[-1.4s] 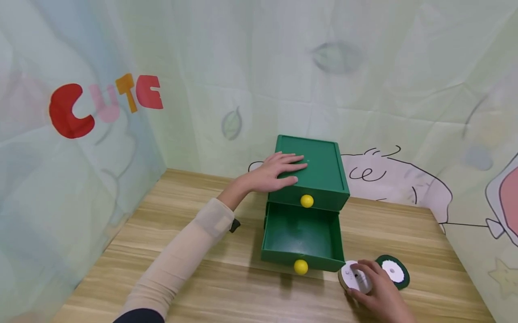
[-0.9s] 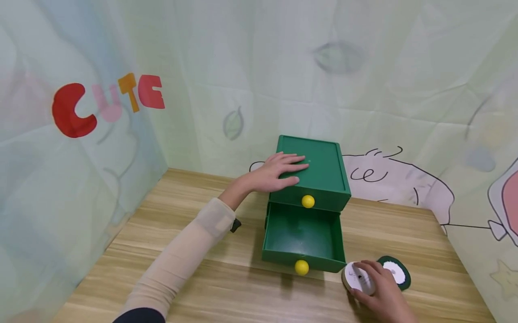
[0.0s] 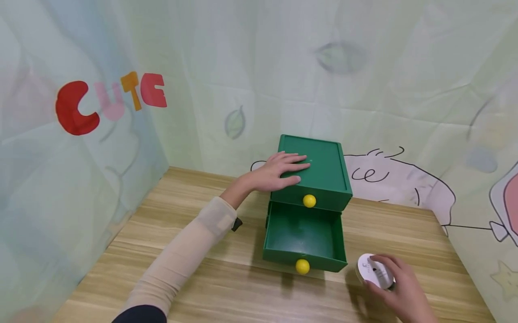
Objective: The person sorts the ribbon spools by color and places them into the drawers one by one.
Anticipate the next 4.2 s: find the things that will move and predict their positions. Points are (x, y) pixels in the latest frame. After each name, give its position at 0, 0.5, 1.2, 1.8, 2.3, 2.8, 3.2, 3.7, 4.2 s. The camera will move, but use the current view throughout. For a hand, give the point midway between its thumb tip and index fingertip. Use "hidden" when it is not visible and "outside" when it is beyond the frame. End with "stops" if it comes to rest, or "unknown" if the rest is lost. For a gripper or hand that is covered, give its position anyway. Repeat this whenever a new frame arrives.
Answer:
white spool of cream ribbon: (375, 271) (380, 266) (377, 254) (365, 244) (356, 242) (348, 238) (339, 236) (328, 234) (319, 232)
right hand: (353, 267) (358, 261) (356, 251) (345, 242) (337, 240) (329, 237) (321, 236) (310, 234) (302, 235)

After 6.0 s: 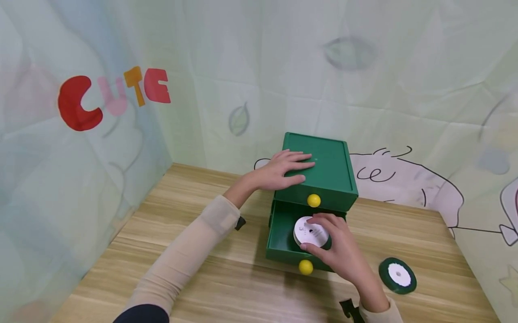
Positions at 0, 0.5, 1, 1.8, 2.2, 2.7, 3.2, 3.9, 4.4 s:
right hand: (294, 233) (293, 233) (293, 233) (293, 233) (296, 231) (304, 231) (310, 238) (315, 256) unknown

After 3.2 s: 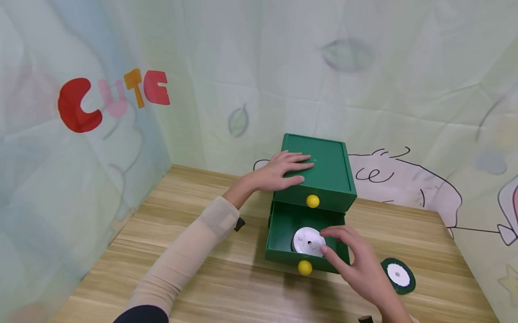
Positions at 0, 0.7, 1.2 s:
right hand: (309, 239) (314, 256) unknown

